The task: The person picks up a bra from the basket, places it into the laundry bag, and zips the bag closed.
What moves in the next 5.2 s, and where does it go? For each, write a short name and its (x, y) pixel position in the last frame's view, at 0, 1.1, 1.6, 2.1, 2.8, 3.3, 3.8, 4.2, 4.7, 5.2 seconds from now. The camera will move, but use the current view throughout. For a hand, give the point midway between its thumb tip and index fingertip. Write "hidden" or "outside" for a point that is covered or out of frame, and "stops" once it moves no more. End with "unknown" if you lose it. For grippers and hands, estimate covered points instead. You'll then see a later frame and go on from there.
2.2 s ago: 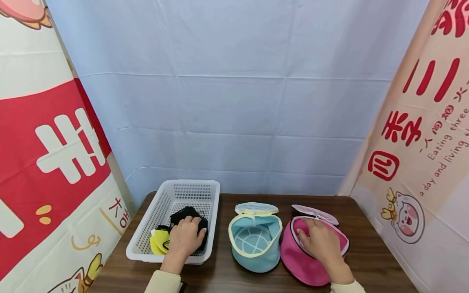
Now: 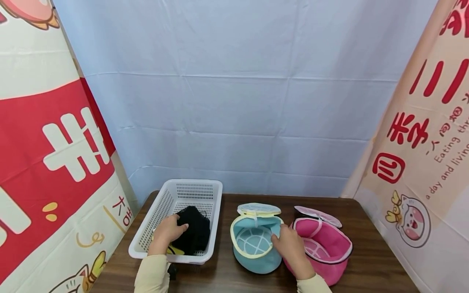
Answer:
black bra: (193, 229) (193, 229) (192, 229) (192, 229) (194, 229) (194, 228) (194, 227) (194, 224) (194, 218) (192, 214)
left hand: (188, 221) (181, 221) (183, 220) (183, 218) (188, 220) (191, 223) (189, 225) (188, 220) (187, 217) (184, 212)
right hand: (283, 231) (282, 239) stops

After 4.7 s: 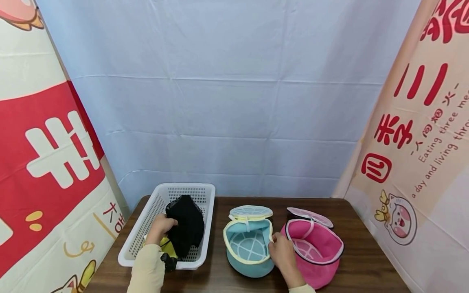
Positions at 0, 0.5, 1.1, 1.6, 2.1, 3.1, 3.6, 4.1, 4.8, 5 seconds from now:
black bra: (186, 222) (184, 218) (189, 215) (196, 213) (204, 210) (220, 207) (227, 208) (234, 212) (241, 221) (243, 223)
left hand: (179, 222) (176, 216) (182, 216) (190, 215) (197, 211) (215, 210) (222, 210) (229, 214) (234, 224) (236, 224)

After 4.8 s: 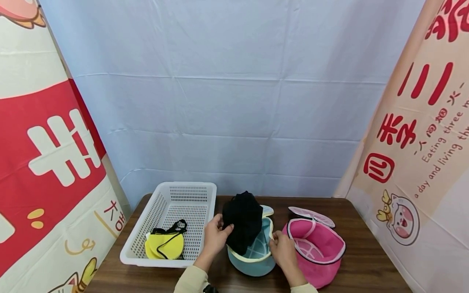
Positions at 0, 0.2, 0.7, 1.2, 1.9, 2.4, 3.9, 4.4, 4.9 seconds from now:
black bra: (243, 220) (244, 222) (248, 227) (250, 235) (251, 239) (251, 241) stops
left hand: (235, 223) (238, 223) (241, 223) (242, 225) (244, 234) (243, 236) (250, 239) (247, 233) (242, 234)

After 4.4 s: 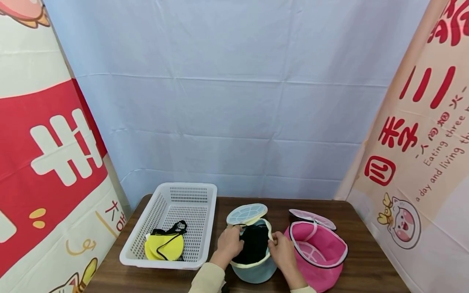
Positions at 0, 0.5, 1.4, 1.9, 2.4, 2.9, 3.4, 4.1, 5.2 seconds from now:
black bra: (253, 245) (253, 245) (250, 247) (250, 247) (250, 247) (250, 247) (250, 247) (250, 247) (243, 246)
left hand: (248, 235) (242, 236) (232, 238) (233, 236) (232, 234) (232, 232) (232, 232) (233, 232) (237, 232)
right hand: (275, 239) (275, 239) (277, 240) (277, 240) (278, 241) (280, 242) (278, 243) (263, 236) (247, 244)

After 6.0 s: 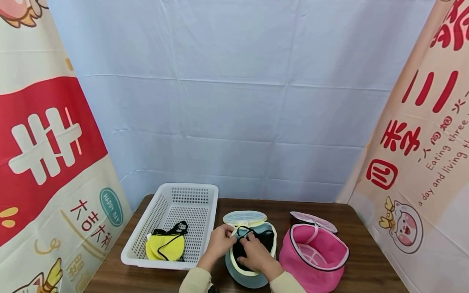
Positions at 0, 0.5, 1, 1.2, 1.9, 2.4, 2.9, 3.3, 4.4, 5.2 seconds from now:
right hand: (244, 251) (243, 255) (245, 254) (247, 252) (250, 237) (254, 221) (256, 215) (260, 216) (269, 218) (273, 214)

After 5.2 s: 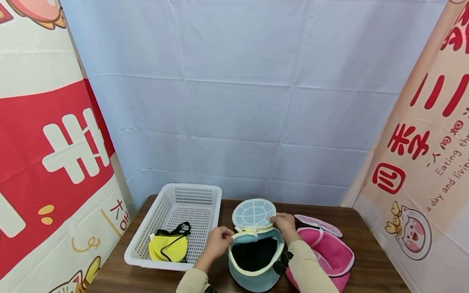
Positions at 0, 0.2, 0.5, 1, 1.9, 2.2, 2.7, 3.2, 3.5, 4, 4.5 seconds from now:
right hand: (277, 217) (277, 216) (278, 215) (279, 214) (278, 213) (278, 214) (278, 219) (281, 222) (282, 225) (283, 229) (283, 225)

